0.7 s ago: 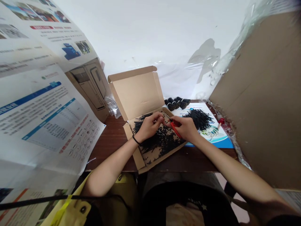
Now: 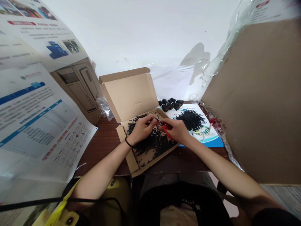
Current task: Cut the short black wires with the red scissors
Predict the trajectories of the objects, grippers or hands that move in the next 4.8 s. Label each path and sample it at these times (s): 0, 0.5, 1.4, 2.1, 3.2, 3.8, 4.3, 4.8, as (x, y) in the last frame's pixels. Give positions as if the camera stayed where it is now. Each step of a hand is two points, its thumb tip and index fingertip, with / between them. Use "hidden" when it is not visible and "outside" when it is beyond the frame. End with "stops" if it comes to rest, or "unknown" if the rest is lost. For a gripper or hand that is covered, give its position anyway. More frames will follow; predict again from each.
red-handled scissors: (164, 128) (165, 128) (166, 126) (166, 127) (170, 125) (171, 124) (168, 125) (166, 126)
left hand: (157, 120)/(158, 124) (157, 119)/(157, 126) (156, 118)/(156, 123) (158, 120)/(157, 122) (158, 120)/(156, 119) (163, 124)/(162, 124) (162, 124)/(160, 123) (159, 121)/(158, 120)

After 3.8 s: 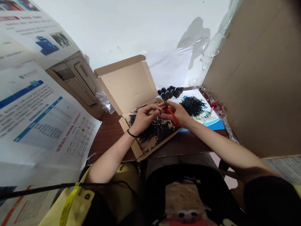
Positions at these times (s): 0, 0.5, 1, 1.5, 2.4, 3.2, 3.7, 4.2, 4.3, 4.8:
red-handled scissors: (170, 112) (168, 113) (165, 114) (166, 115) (166, 115) (169, 111) (182, 102) (177, 105) (175, 105) (171, 110)
left hand: (161, 111)/(161, 112) (161, 112)/(159, 111) (158, 110)/(157, 109) (158, 110)/(157, 110) (159, 112)/(157, 111) (156, 106)/(156, 107) (152, 109)/(151, 104) (153, 124)/(151, 123) (152, 124)/(150, 124) (153, 117)/(150, 119)
right hand: (160, 117)/(158, 107) (162, 112)/(163, 108) (162, 113)/(163, 110) (163, 114)/(163, 111) (163, 115)/(164, 112) (160, 118)/(159, 110) (185, 102)/(182, 101) (176, 103)/(176, 102) (175, 104)/(175, 104) (170, 108)/(168, 106)

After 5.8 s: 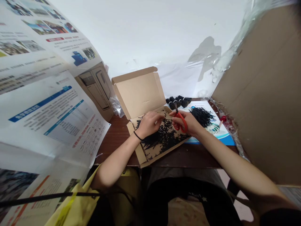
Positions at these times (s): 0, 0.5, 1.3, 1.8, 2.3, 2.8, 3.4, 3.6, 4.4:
red-handled scissors: (180, 116) (176, 119) (178, 120) (174, 122) (172, 123) (173, 124) stops
short black wire: (166, 116) (168, 119) (157, 109) (159, 113) (163, 115) (165, 117) stops
left hand: (163, 119)/(165, 119) (163, 124)/(168, 123) (157, 110)/(158, 111) (160, 111)/(161, 117) (165, 115)/(165, 118) (166, 117)/(165, 120) stops
right hand: (171, 118)/(170, 115) (168, 123)/(167, 120) (169, 122)/(168, 119) (169, 123)/(168, 120) (167, 123)/(167, 119) (167, 123)/(167, 119) (167, 124)/(166, 119) (168, 124)/(167, 119) (169, 123)/(169, 118)

